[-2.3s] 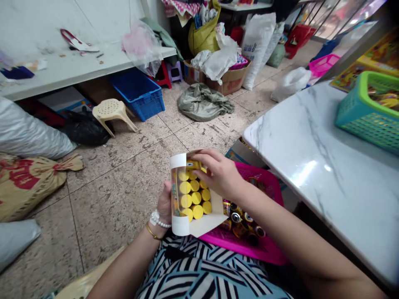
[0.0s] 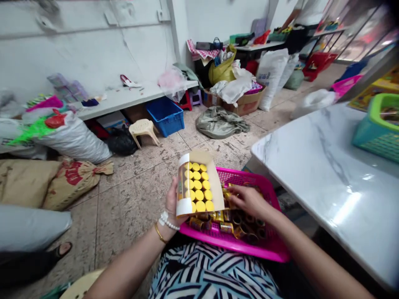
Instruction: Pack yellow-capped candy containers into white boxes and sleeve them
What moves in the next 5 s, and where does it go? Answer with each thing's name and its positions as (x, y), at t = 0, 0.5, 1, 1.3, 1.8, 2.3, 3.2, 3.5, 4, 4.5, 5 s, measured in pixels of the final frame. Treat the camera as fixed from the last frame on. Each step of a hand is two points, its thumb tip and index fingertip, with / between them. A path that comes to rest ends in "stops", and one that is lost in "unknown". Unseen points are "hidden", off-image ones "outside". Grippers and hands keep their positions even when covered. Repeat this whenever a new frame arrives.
yellow-capped candy container: (227, 194) (212, 204) (214, 202) (210, 201) (212, 204) (212, 202) (211, 204) (213, 207) stops
yellow-capped candy container: hidden hidden hidden (232, 184) (212, 185) (210, 191) (209, 193) (212, 195) stops
yellow-capped candy container: hidden hidden hidden hidden hidden hidden hidden hidden (218, 169) (209, 175) (211, 177)
right hand: (230, 194)/(227, 189) (223, 202)/(222, 198) (220, 207)/(220, 203) (230, 190)/(228, 179) (213, 190)/(217, 184) (229, 196)/(229, 197) (225, 182)/(224, 177) (228, 192)/(225, 189) (215, 174)/(220, 170) (232, 194)/(231, 195) (232, 179)/(227, 168)

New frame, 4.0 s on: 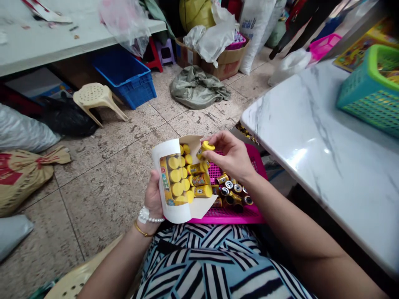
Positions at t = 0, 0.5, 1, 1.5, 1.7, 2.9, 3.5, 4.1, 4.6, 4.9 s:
yellow-capped candy container: (205, 149) (193, 156) (196, 159) (193, 158) (194, 157) (194, 161) (188, 153) (192, 158) (189, 154) (190, 155)
yellow-capped candy container: hidden hidden (211, 153) (211, 150) (210, 135) (194, 148) (183, 142) (188, 147) (185, 143) (186, 144)
left hand: (153, 168)/(176, 159) (150, 167)/(172, 158) (157, 170)/(177, 161) (154, 170)/(174, 161) (153, 169)/(175, 159) (158, 169)/(181, 161) (148, 169)/(163, 160) (154, 172)/(167, 166) (145, 169)/(165, 154) unknown
right hand: (201, 156)/(208, 149) (219, 172)/(217, 173) (219, 157)/(212, 145) (208, 152)/(209, 150) (211, 141)/(212, 136) (199, 153)/(203, 138) (219, 172)/(214, 165) (203, 204)/(195, 194) (228, 205)/(225, 195) (229, 207)/(229, 200)

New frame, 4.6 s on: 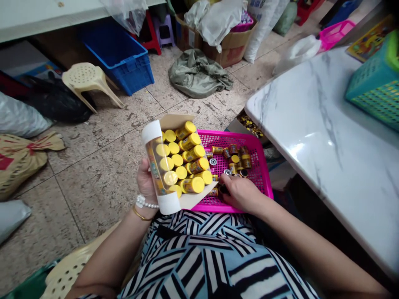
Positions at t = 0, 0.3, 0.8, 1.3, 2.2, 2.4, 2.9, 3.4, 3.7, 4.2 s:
white and yellow windowed candy box: (176, 164) (177, 164) (179, 165) (178, 167) (181, 166) (181, 164) (179, 167) (182, 168) (183, 168) (183, 174)
yellow-capped candy container: (190, 141) (191, 142) (192, 144) (193, 144) (194, 143) (193, 142) (193, 144) (196, 146) stops
yellow-capped candy container: hidden hidden (217, 163) (194, 169) (194, 170) (193, 169) (193, 172) (196, 174) (196, 172) (195, 177)
yellow-capped candy container: hidden hidden hidden hidden hidden (234, 170) (190, 160) (192, 162) (192, 160) (191, 165)
yellow-capped candy container: hidden hidden hidden hidden hidden hidden hidden hidden (233, 163) (228, 149)
right hand: (226, 194)/(223, 185) (228, 195)/(228, 189) (219, 172)/(224, 162) (202, 180)/(201, 165) (228, 183)/(223, 177) (231, 174)/(227, 160) (220, 152)/(218, 150) (222, 178)/(222, 180) (227, 171)/(226, 166) (224, 153)/(236, 143)

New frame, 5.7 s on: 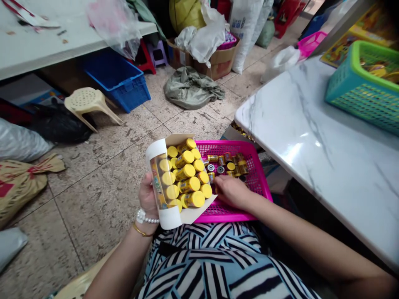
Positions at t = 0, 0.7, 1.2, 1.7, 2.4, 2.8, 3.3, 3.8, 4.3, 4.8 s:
yellow-capped candy container: hidden (199, 135) (177, 148) (174, 147) (170, 147) (171, 146) (169, 149) (174, 150) stops
yellow-capped candy container: hidden hidden hidden hidden (227, 183) (189, 198) (184, 214) (188, 213) (186, 217) (188, 214)
yellow-capped candy container: hidden hidden hidden hidden hidden hidden hidden (215, 171) (180, 199) (182, 197)
right hand: (218, 191)/(216, 186) (195, 139)/(211, 137) (220, 148)/(217, 148) (224, 197)/(224, 194) (226, 181)/(225, 173) (192, 212)/(198, 203) (228, 188)/(228, 188) (220, 177)/(226, 166) (236, 188)/(239, 183) (228, 170)/(220, 158)

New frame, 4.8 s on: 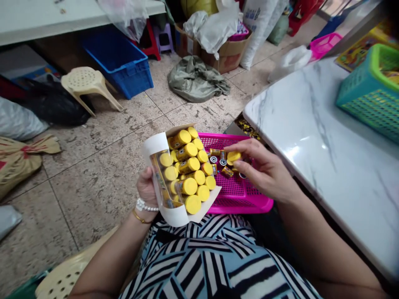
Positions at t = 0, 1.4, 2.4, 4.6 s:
white and yellow windowed candy box: (180, 174) (182, 180) (181, 177) (324, 146)
yellow-capped candy container: (233, 158) (185, 174) (181, 172) hidden
yellow-capped candy container: hidden (204, 150) (176, 152) hidden
right hand: (236, 163)/(229, 150) (206, 161)/(211, 143) (225, 179)/(225, 174) outside/(367, 106)

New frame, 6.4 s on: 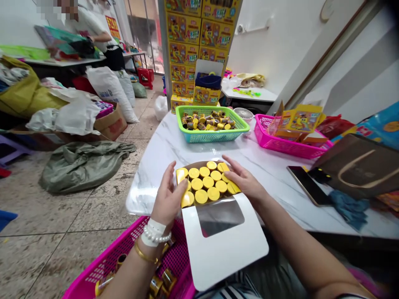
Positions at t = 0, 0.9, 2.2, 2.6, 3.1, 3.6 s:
white and yellow windowed candy box: (209, 193) (208, 188) (208, 182) (211, 181) stops
left hand: (186, 177)/(176, 160) (185, 208)/(188, 175) (204, 187)/(190, 164) (203, 186)/(195, 165) (202, 186)/(195, 166) (202, 183)/(198, 165)
right hand: (222, 169)/(220, 156) (238, 194)/(225, 173) (225, 179)/(219, 159) (225, 180)/(219, 159) (222, 177)/(217, 159) (222, 181)/(216, 161)

